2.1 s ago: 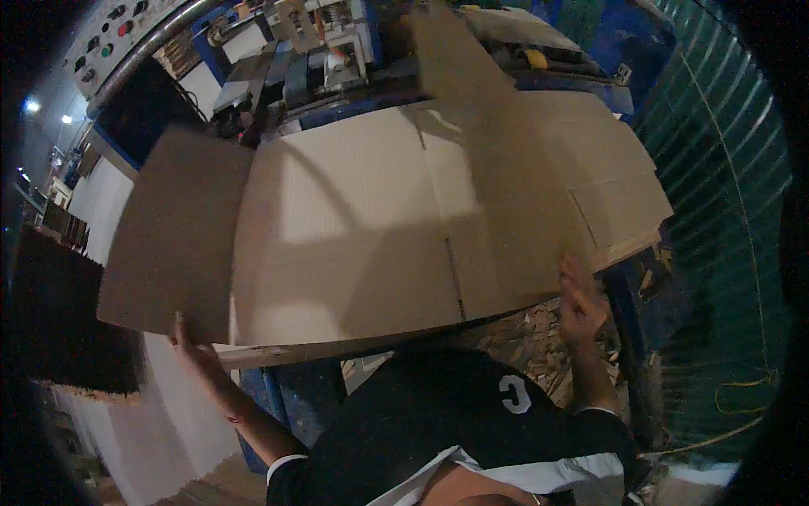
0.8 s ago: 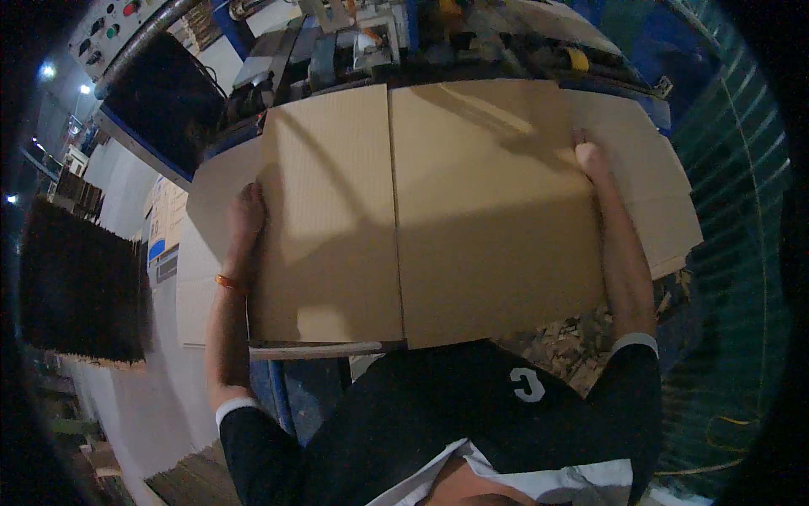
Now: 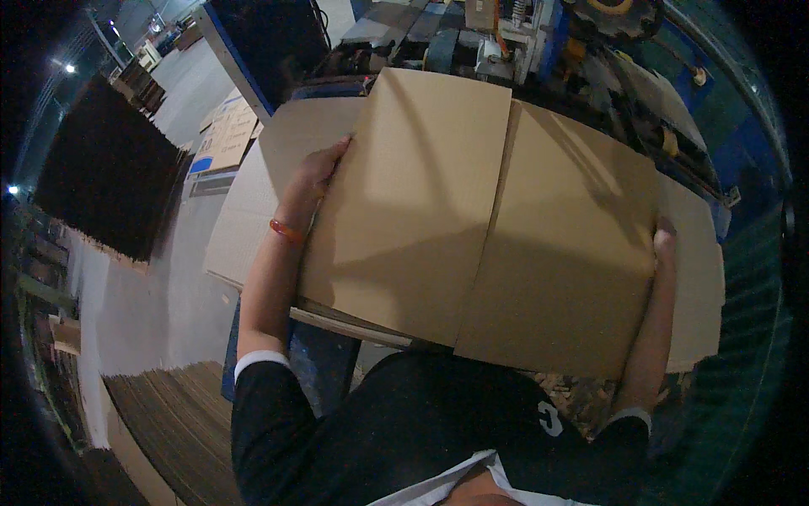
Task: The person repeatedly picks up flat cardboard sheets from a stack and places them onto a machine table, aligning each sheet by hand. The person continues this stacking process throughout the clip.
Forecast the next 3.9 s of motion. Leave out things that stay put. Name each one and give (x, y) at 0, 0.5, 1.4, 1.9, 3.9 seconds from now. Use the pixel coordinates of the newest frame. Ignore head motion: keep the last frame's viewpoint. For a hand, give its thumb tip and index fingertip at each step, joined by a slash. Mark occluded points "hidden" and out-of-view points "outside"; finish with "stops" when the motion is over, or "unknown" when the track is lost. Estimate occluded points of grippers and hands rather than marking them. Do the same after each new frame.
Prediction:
flat brown cardboard sheet: (259, 202) (259, 202) (259, 202) (259, 202) (487, 243)
left hand: (346, 136)/(358, 145) (355, 136)/(350, 155) (363, 135)/(347, 126) (382, 337)/(401, 268) (218, 240)/(217, 230)
right hand: (659, 212)/(651, 217) (663, 218)/(657, 217) (659, 219)/(663, 221) (571, 380)/(597, 319) (702, 379)/(720, 376)

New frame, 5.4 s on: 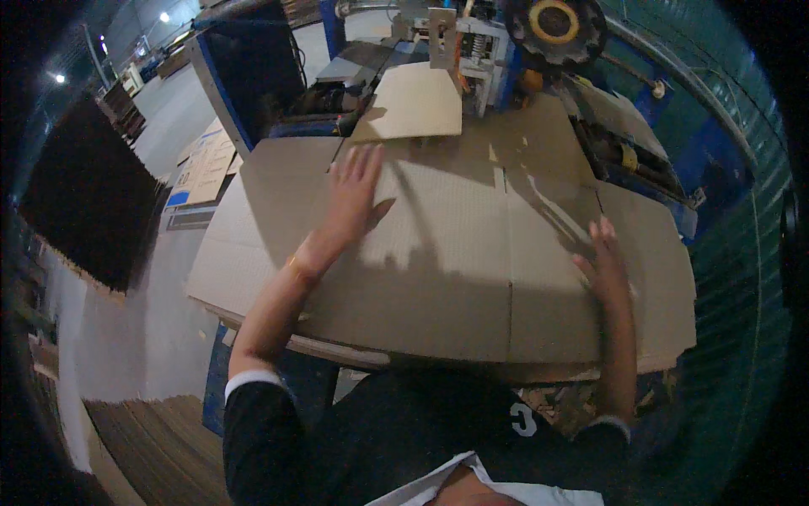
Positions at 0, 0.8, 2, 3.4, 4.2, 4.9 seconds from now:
flat brown cardboard sheet: (449, 253) (413, 258) (469, 195) hidden hidden hidden
flat brown cardboard sheet: hidden hidden (450, 304) (450, 245) (459, 254) (485, 144)
left hand: (386, 197)/(376, 149) (206, 266)/(198, 262) (365, 237)/(384, 204) (198, 257)/(204, 250) (343, 318)/(367, 294) (373, 178)/(379, 140)
right hand: (582, 255)/(593, 223) (690, 327)/(687, 321) (558, 289)/(562, 261) (686, 328)/(700, 322) (553, 375)/(553, 356) (555, 233)/(568, 203)

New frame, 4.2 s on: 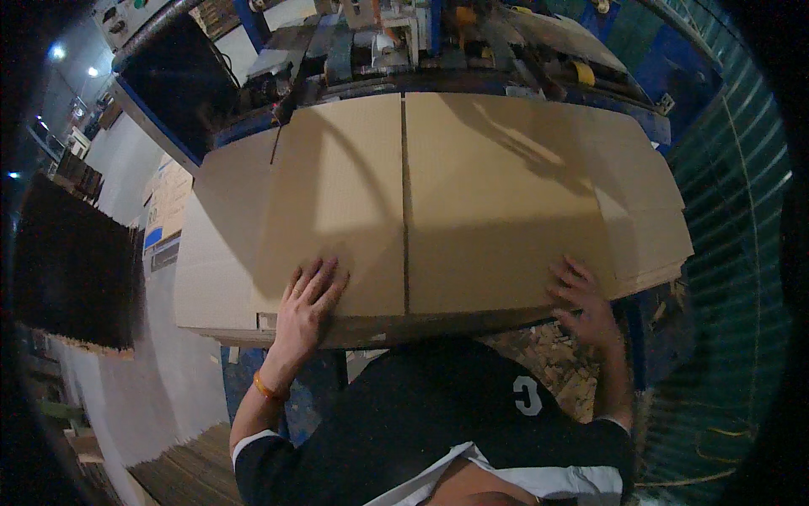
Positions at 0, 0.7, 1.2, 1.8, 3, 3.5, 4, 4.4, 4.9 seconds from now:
flat brown cardboard sheet: (427, 205) (429, 89) hidden hidden hidden hidden hidden hidden hidden
flat brown cardboard sheet: (638, 202) (638, 202) (466, 197) (441, 191) (428, 142) (417, 95) (411, 36) hidden hidden
flat brown cardboard sheet: hidden hidden hidden hidden (429, 255) (429, 255) (470, 199) (445, 194) (445, 222)
left hand: (329, 301)/(345, 270) (324, 154)/(319, 115) (203, 303)/(201, 305) (180, 301)/(159, 296) (306, 226)/(317, 190) (313, 149)/(301, 116) (191, 289)/(169, 296) (159, 277)/(147, 269) (298, 319)/(302, 292)
right hand: (559, 307)/(554, 287) (524, 161)/(530, 128) (636, 248)/(658, 250) (697, 202)/(710, 188) (529, 218)/(525, 184) (506, 152)/(512, 122) (648, 236)/(660, 235) (692, 227)/(690, 221) (544, 329)/(536, 316)

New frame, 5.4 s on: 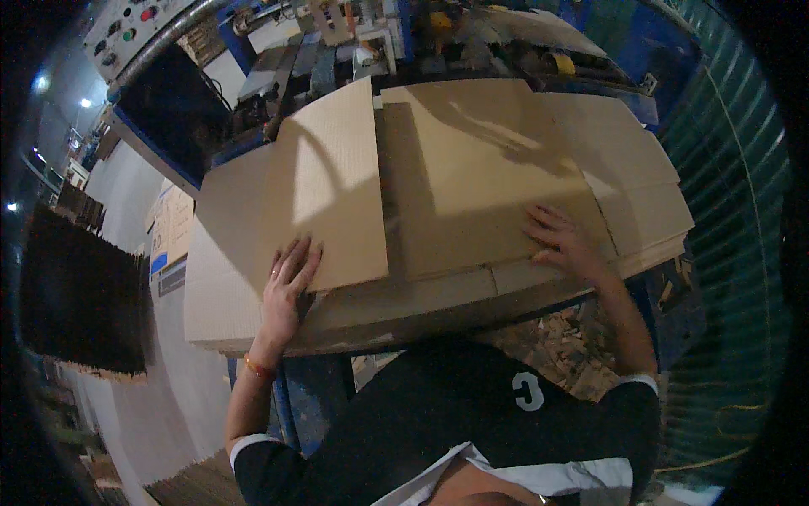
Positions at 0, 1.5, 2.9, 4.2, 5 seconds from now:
flat brown cardboard sheet: (430, 293) (460, 197) (430, 189) (405, 123) hidden
flat brown cardboard sheet: hidden hidden (439, 300) (439, 300) (447, 196)
left hand: (315, 284)/(322, 248) (154, 322)/(153, 307) (280, 263)/(271, 229) (328, 202)/(303, 160) (225, 336)/(207, 322)
right hand: (538, 256)/(528, 227) (657, 218)/(667, 216) (583, 160)/(581, 161) (523, 182)/(522, 149) (648, 219)/(664, 222)

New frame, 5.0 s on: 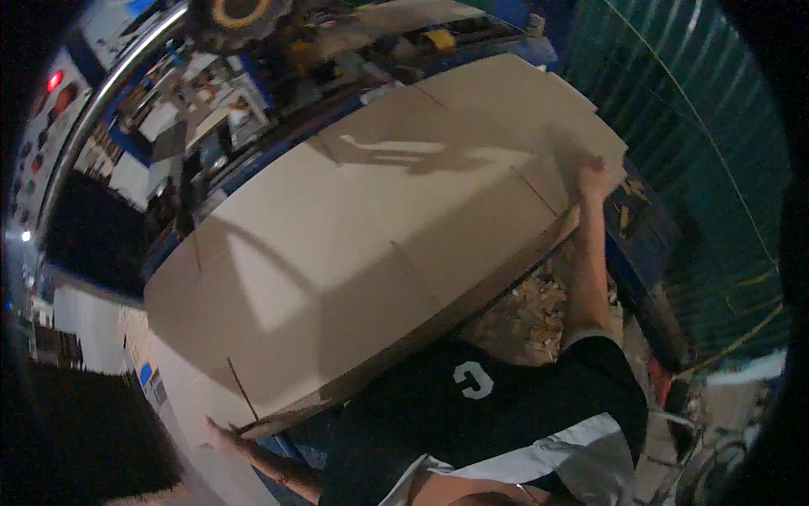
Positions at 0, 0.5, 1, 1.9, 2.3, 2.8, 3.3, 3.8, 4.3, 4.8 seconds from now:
flat brown cardboard sheet: (360, 228) (333, 254) (337, 267) (292, 163) (280, 106) hidden hidden hidden hidden hidden
flat brown cardboard sheet: hidden hidden (544, 144) (544, 144) (367, 227) (345, 265) (304, 306) (322, 266) (297, 168) (259, 110)
left hand: (227, 426)/(206, 420) (187, 420)/(182, 413) (276, 396)/(269, 373) (233, 256)/(218, 225) (189, 392)/(171, 400) (189, 428)/(178, 435) (219, 425)/(209, 415) (283, 385)/(278, 356) (245, 256)/(227, 227) (199, 383)/(180, 395)
right hand: (579, 160)/(598, 156) (632, 112)/(639, 98) (496, 306)/(483, 304) (395, 177)/(382, 146) (568, 157)/(595, 149) (602, 126)/(614, 125) (526, 286)/(518, 275) (485, 292)/(462, 267) (411, 179)/(398, 144) (548, 150)/(566, 127)

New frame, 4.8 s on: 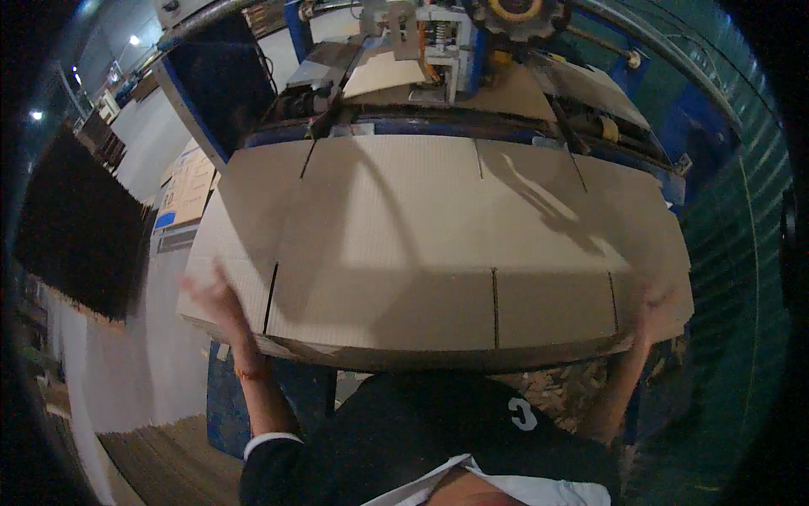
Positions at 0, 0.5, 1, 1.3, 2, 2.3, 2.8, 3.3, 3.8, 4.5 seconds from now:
flat brown cardboard sheet: (436, 240) (361, 255) (428, 273) (442, 261) (448, 156) (446, 108) hidden hidden hidden hidden
flat brown cardboard sheet: hidden hidden hidden (648, 266) (648, 266) (648, 266) (435, 240) (434, 245) (442, 255) (447, 151)
left hand: (230, 263)/(203, 260) (209, 288)/(182, 295) (233, 319)/(225, 302) (329, 333)/(349, 306) (365, 200)/(377, 166) (347, 195)/(326, 156) (213, 289)/(188, 300) (194, 275)/(193, 265) (329, 333)/(348, 309) (357, 191)/(367, 157)
right hand: (641, 275)/(662, 266) (692, 288)/(699, 284) (637, 357)/(653, 343) (542, 368)/(530, 352) (541, 234)/(542, 204) (568, 227)/(574, 200) (651, 302)/(659, 297) (688, 308)/(706, 294) (545, 366)/(531, 349) (533, 221)/(540, 192)

